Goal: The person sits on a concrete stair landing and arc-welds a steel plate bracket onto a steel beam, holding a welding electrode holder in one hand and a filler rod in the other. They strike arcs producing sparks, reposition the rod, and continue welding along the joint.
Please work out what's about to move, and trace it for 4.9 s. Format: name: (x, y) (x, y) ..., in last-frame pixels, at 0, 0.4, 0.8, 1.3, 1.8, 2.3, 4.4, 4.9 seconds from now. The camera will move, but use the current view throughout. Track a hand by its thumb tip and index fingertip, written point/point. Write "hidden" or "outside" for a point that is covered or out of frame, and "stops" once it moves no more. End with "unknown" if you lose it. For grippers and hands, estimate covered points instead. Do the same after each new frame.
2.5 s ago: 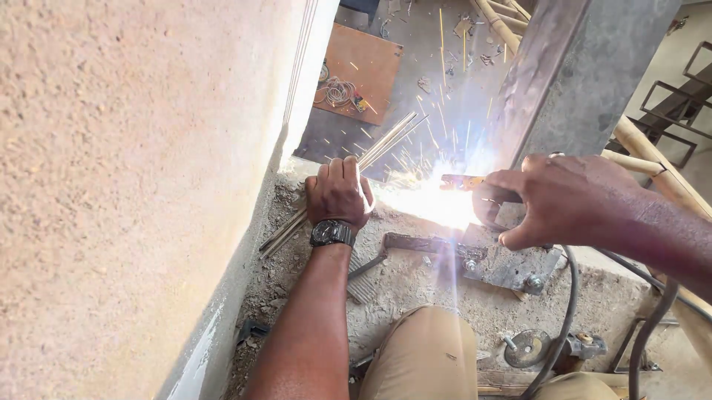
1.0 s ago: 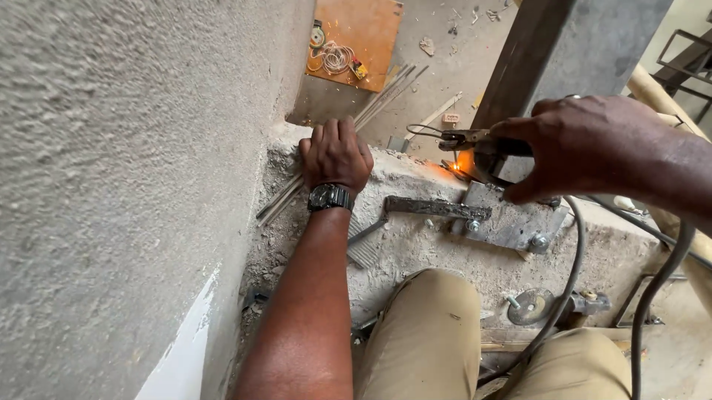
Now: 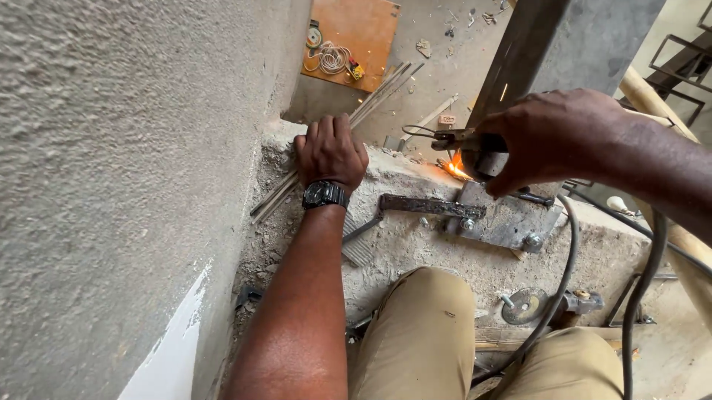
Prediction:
welding electrode holder: (476, 142) (472, 132) (484, 125) (491, 129) (483, 141) (470, 148) hidden (449, 139)
left hand: (351, 136)/(345, 127) (351, 136)/(345, 122) (351, 137)/(346, 125) (349, 136)/(344, 117) (349, 135)/(344, 117) (352, 134)/(345, 119) (348, 122)/(344, 119) (349, 128)/(344, 113)
right hand: (495, 200)/(482, 164) (488, 188)/(483, 147) (499, 187)/(498, 135) (510, 185)/(507, 137) (499, 194)/(497, 153) (488, 204)/(487, 176) unknown

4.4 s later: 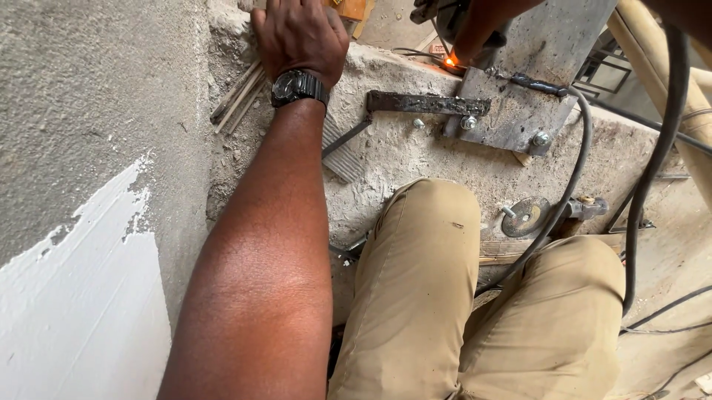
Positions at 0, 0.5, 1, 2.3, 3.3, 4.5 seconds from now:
welding electrode holder: hidden (446, 20) (441, 18) outside outside (474, 48)
left hand: (321, 1)/outside (323, 7)/outside (319, 8)/outside (322, 3)/outside (320, 11)/outside (325, 15)/outside

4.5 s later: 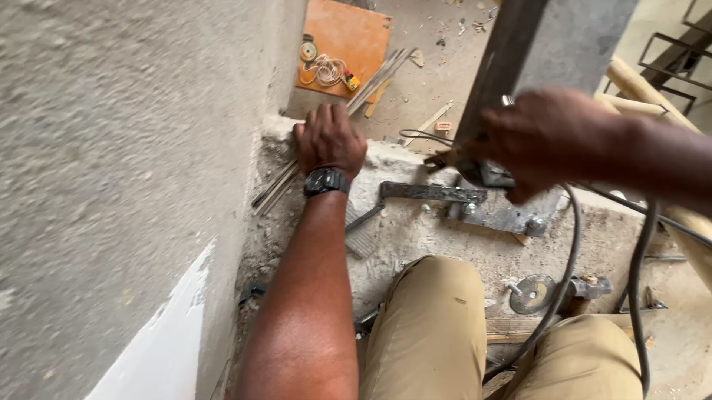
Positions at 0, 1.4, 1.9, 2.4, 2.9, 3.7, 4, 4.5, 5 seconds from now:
welding electrode holder: (467, 159) (470, 125) (465, 136) (472, 68) (476, 126) (468, 159) (473, 126) (476, 137) (474, 138)
right hand: (507, 195)/(452, 139) (490, 173)/(486, 131) (499, 175)/(480, 139) (481, 93)/(490, 85) (493, 177)/(490, 129) (503, 197)/(478, 166) (495, 181)/(477, 125) (508, 193)/(487, 135) (503, 194)/(483, 135)

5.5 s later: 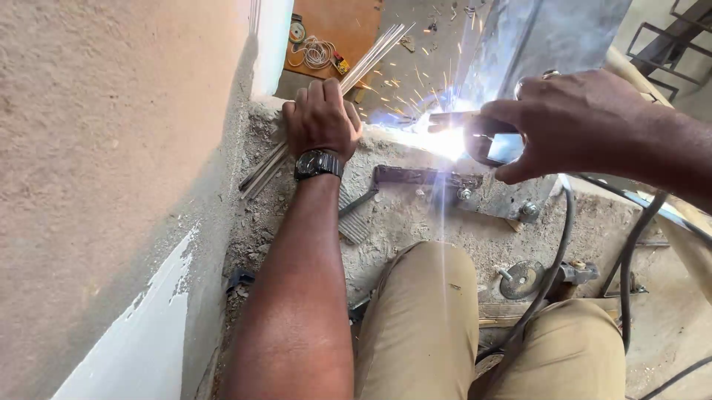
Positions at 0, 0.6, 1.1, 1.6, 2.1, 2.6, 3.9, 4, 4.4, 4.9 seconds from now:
welding electrode holder: (476, 123) (510, 94) (532, 50) (494, 102) (488, 112) (521, 47) (474, 118) (487, 117) (496, 125) (502, 121)
right hand: (501, 178)/(491, 141) (515, 125)/(526, 99) (517, 59)/(538, 71) (514, 158)/(514, 102) (507, 170)/(507, 105) (515, 89)/(550, 84) (503, 178)/(493, 112) (508, 175)/(503, 114) (526, 187)/(526, 118) (519, 183)/(501, 126)

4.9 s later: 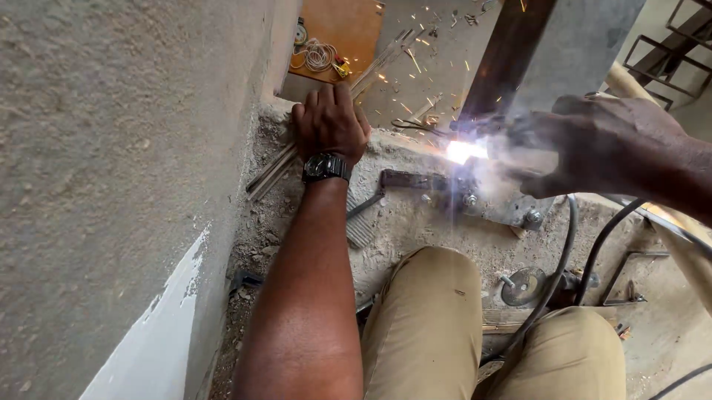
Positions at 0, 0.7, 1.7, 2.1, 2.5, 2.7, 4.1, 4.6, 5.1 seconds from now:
welding electrode holder: (507, 131) (501, 133) (502, 126) (502, 128) (500, 130) (500, 126) (498, 129) (503, 109) (502, 122)
right hand: (523, 193)/(506, 137) (521, 192)/(514, 131) (520, 183)/(523, 121) (522, 188)/(520, 123) (519, 188)/(526, 129) (527, 186)/(525, 126) (518, 185)/(521, 127) (521, 169)/(520, 106) (524, 178)/(529, 120)

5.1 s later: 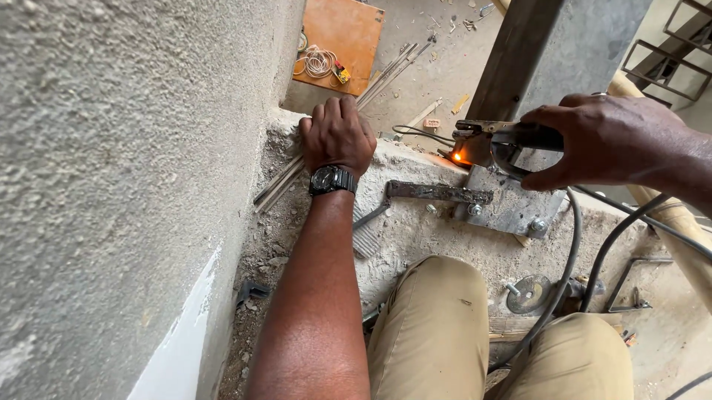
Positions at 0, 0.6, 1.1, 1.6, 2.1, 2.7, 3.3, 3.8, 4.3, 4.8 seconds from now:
welding electrode holder: (505, 133) (503, 139) (502, 139) (507, 114) (501, 134) (501, 139) (499, 143) (500, 131) (500, 136) (500, 141)
right hand: (528, 189)/(531, 131) (522, 193)/(525, 136) (522, 191)/(522, 133) (527, 169)/(527, 109) (521, 189)/(523, 131) (521, 193)/(520, 136) (520, 198)/(520, 140) (522, 187)/(521, 129) (520, 192)/(519, 130) (519, 194)/(518, 138)

